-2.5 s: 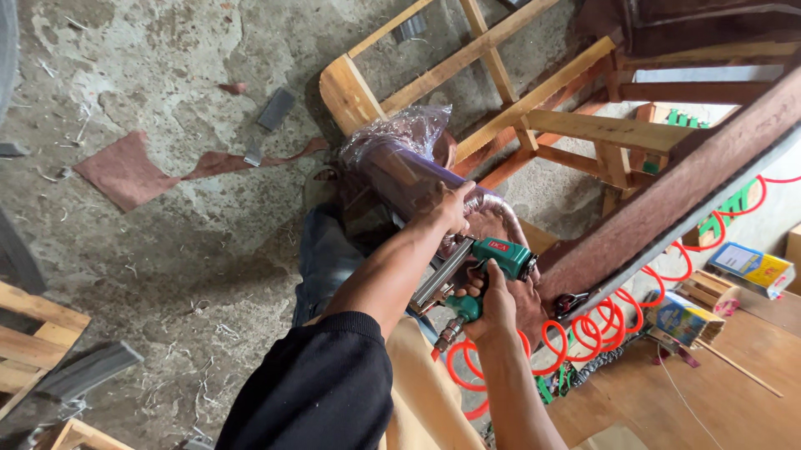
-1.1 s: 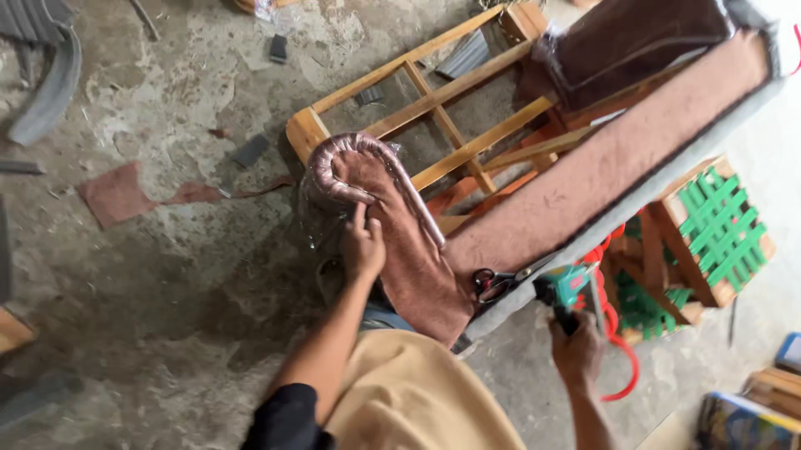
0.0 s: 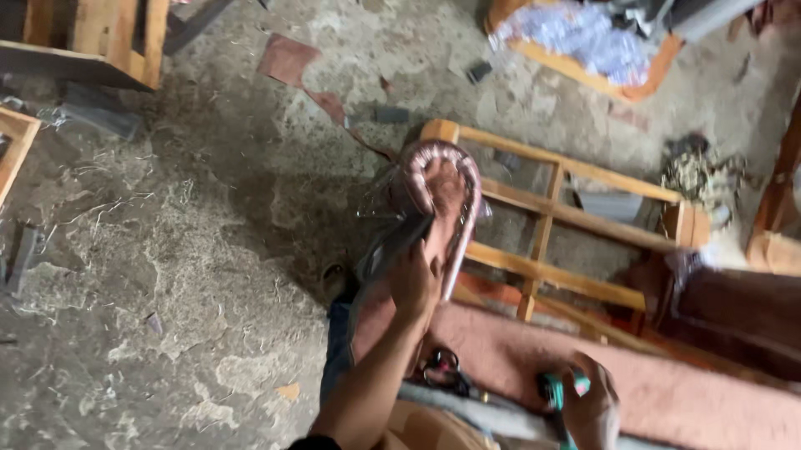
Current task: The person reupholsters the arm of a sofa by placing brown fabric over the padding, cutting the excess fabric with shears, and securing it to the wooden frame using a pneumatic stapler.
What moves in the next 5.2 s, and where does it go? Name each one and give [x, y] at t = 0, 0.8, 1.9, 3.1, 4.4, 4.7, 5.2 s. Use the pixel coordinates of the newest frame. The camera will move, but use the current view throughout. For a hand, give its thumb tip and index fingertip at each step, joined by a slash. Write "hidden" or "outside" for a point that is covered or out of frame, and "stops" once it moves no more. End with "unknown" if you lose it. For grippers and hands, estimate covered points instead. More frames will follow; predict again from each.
green pneumatic stapler: [563, 397] [605, 387] [605, 387] [605, 387] [627, 352] [516, 247] [495, 231]
brown fabric arm panel: [436, 238] [451, 246] [435, 255] [461, 248] [443, 261] stops
left hand: [434, 256]/[421, 242] [431, 267]/[424, 267] [407, 290]/[396, 285] [412, 288]/[414, 270] [409, 273]/[423, 252] [418, 271]/[431, 250] [418, 272]/[432, 248]
right hand: [564, 369]/[577, 351] [453, 250]/[445, 242] [423, 264]/[437, 228] [422, 271]/[442, 238] [607, 359]/[619, 356] [513, 266]/[524, 258] [498, 247]/[500, 240]

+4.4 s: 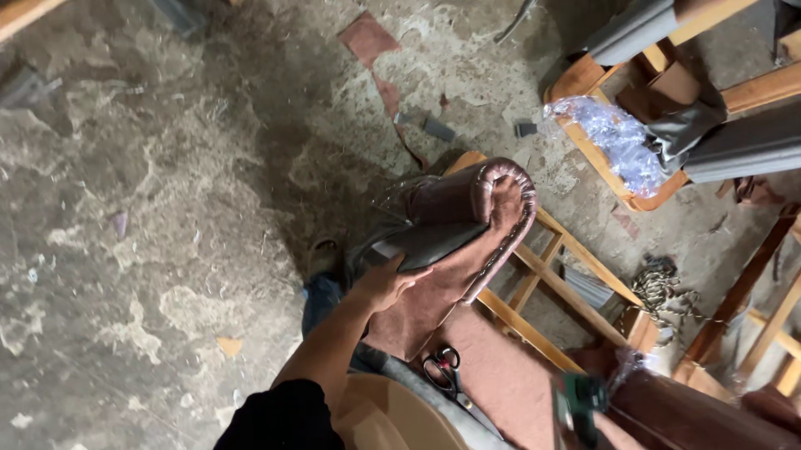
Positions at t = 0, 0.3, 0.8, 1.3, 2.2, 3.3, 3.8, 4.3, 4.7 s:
green pneumatic stapler: [581, 410] [521, 286] [502, 269] [480, 275] [515, 283] [529, 247] [499, 300] [432, 297] [434, 300]
brown fabric arm panel: [444, 281] [451, 282] [447, 281] [438, 284] [452, 277] [453, 270] [446, 270] [470, 256] [472, 253]
left hand: [409, 282]/[429, 267] [420, 282]/[439, 267] [420, 283]/[441, 265] [424, 269]/[433, 237] [429, 270]/[447, 249] [408, 275]/[444, 257] [407, 288]/[398, 272] [406, 284]/[396, 275] [407, 281]/[397, 275]
right hand: [562, 413]/[571, 414] [514, 302]/[523, 299] [501, 283]/[502, 279] [479, 293]/[482, 299] [515, 297]/[517, 292] [525, 265]/[526, 260] [503, 311]/[504, 309] [446, 311]/[446, 308] [448, 312]/[451, 309]

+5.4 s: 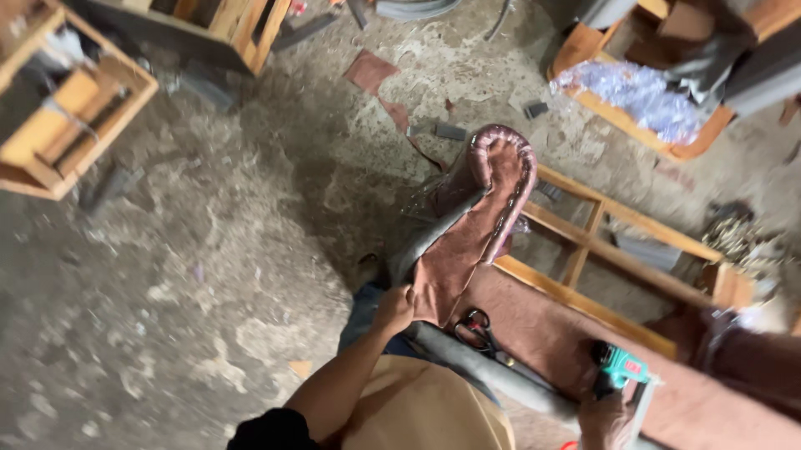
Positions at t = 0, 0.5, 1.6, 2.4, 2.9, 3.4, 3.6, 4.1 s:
green pneumatic stapler: [619, 381] [600, 374] stops
black-handled shears: [482, 336] [482, 336] [519, 338] [432, 379] [418, 350] [417, 333] [430, 336] [545, 363]
brown fabric arm panel: [466, 244] [467, 242] [461, 236] [461, 230] [468, 233] [476, 232] [478, 232] [464, 219]
left hand: [413, 291]/[411, 293] [408, 283]/[401, 284] [400, 310]/[398, 310] [397, 301]/[395, 309] [404, 301]/[397, 313] [401, 302]/[395, 311] [360, 296]/[354, 293] [400, 251]/[417, 247]
right hand: [582, 377]/[609, 375] [508, 366]/[519, 354] [513, 318]/[505, 324] [435, 403]/[439, 417] [420, 366]/[423, 387] [413, 342]/[419, 361] [431, 353]/[430, 370] [519, 371]/[531, 374]

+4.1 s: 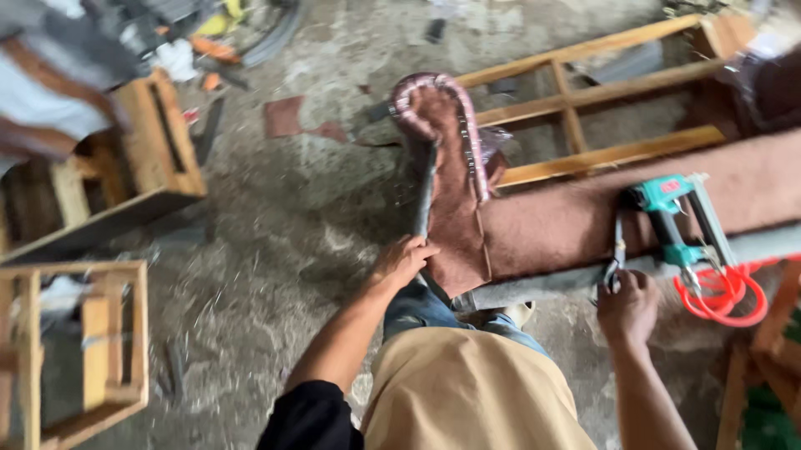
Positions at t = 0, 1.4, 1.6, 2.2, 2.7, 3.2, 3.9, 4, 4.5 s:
black-handled shears: [616, 260] [593, 253] stops
brown fabric arm panel: [453, 200] [411, 169] [415, 167] [420, 170] [419, 168] [426, 165] [430, 162] stops
left hand: [424, 261]/[435, 248] [427, 249]/[429, 251] [430, 252]/[432, 252] [432, 252]/[434, 253] [430, 259]/[434, 255] [430, 262]/[436, 261] [419, 243]/[432, 236] [409, 237]/[426, 228] [417, 234]/[427, 233]
right hand: [598, 285]/[610, 280] [444, 273]/[449, 259] [439, 273]/[443, 265] [441, 274]/[447, 265] [444, 272]/[448, 266] [438, 272]/[445, 266] [435, 259]/[437, 248] [436, 262]/[440, 253] [436, 255]/[438, 247]

